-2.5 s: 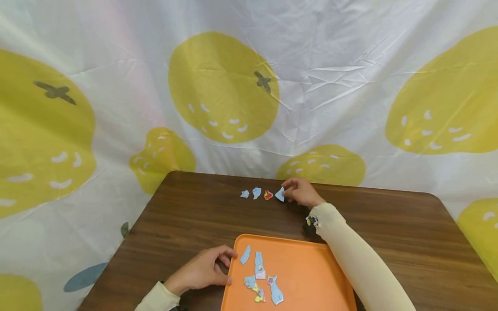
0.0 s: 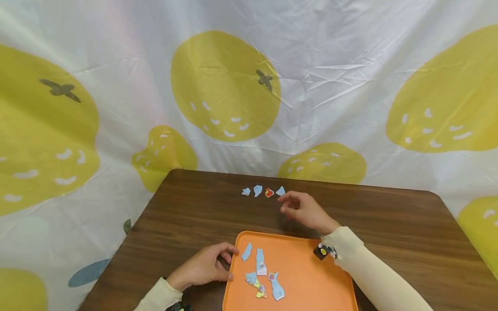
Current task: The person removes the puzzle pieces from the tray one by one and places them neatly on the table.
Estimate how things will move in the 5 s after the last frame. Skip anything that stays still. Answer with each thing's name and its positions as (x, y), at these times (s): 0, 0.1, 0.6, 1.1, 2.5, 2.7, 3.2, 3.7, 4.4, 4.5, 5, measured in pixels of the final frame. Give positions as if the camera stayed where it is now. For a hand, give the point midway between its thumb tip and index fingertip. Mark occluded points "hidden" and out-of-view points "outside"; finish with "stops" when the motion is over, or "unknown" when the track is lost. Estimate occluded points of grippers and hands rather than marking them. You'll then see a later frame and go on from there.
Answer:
blue puzzle piece with red spot: (276, 288) (276, 288) (276, 288) (276, 288) (272, 286) (269, 284) (269, 265) (268, 256) (274, 235) (274, 231) (279, 214)
right hand: (281, 203) (280, 206) (278, 221) (275, 249) (272, 278) (269, 275) (268, 256) (269, 246) (275, 227) (276, 222) (281, 206)

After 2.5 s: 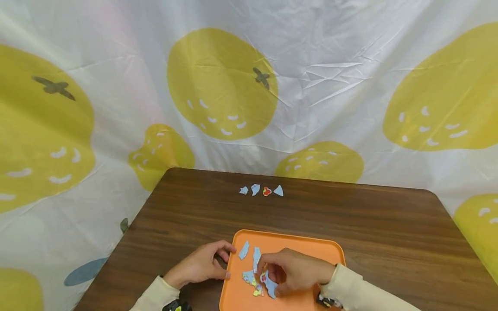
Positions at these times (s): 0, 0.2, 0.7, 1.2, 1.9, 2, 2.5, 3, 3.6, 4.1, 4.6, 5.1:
blue puzzle piece with red spot: (269, 284) (266, 283) (266, 264) (265, 255) (271, 234) (271, 230) (276, 213) (284, 201) (288, 191) stops
right hand: (269, 277) (266, 274) (265, 255) (266, 245) (273, 226) (274, 221) (278, 205) (286, 193) (290, 184) stops

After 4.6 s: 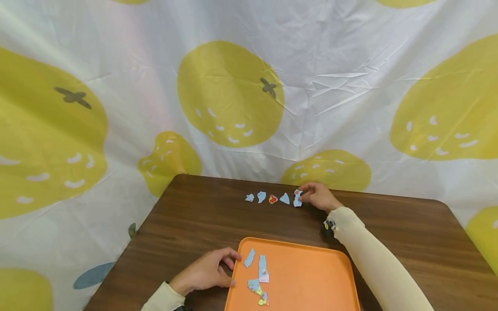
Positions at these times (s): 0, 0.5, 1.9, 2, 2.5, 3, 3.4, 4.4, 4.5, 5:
right hand: (298, 193) (299, 193) (289, 205) (288, 206) (279, 219) (271, 235) (265, 248) (265, 261) stops

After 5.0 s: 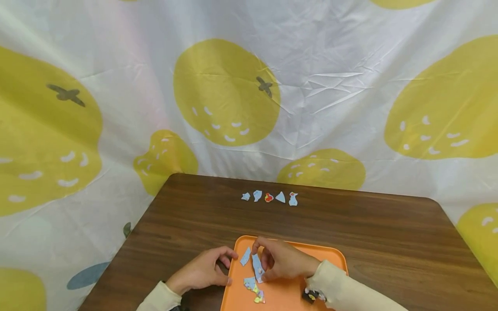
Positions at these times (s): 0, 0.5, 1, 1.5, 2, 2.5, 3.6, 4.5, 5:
long blue puzzle piece with pink end: (258, 268) (259, 266) (262, 256) (266, 241) (275, 225) (282, 214) (296, 191) (306, 198) (305, 199)
right hand: (260, 261) (258, 256) (262, 246) (267, 231) (276, 217) (283, 205) (298, 185) (306, 191) (306, 190)

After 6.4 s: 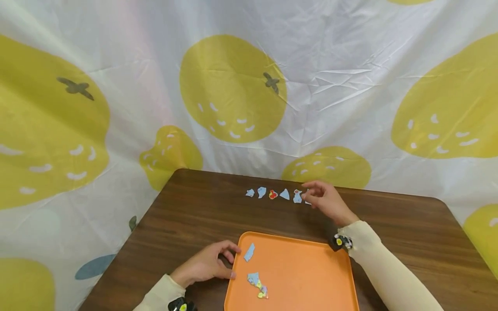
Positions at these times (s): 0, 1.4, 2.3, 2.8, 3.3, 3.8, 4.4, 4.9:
blue and yellow puzzle piece: (258, 284) (258, 284) (257, 282) (257, 283) (256, 283) (256, 279) (260, 266) (262, 254)
right hand: (301, 190) (261, 242) (258, 275) (260, 276) (259, 274) (258, 269) (260, 257) (264, 247)

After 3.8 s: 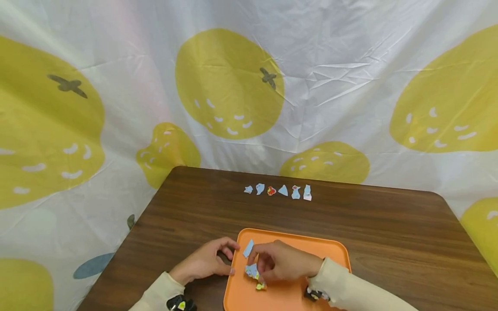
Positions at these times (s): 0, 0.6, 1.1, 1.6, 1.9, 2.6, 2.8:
blue and yellow puzzle piece: (255, 276) (259, 263) (261, 252) (267, 235) (271, 223) (286, 205) (292, 199)
right hand: (257, 266) (259, 255) (263, 244) (269, 228) (273, 218) (287, 199) (294, 194)

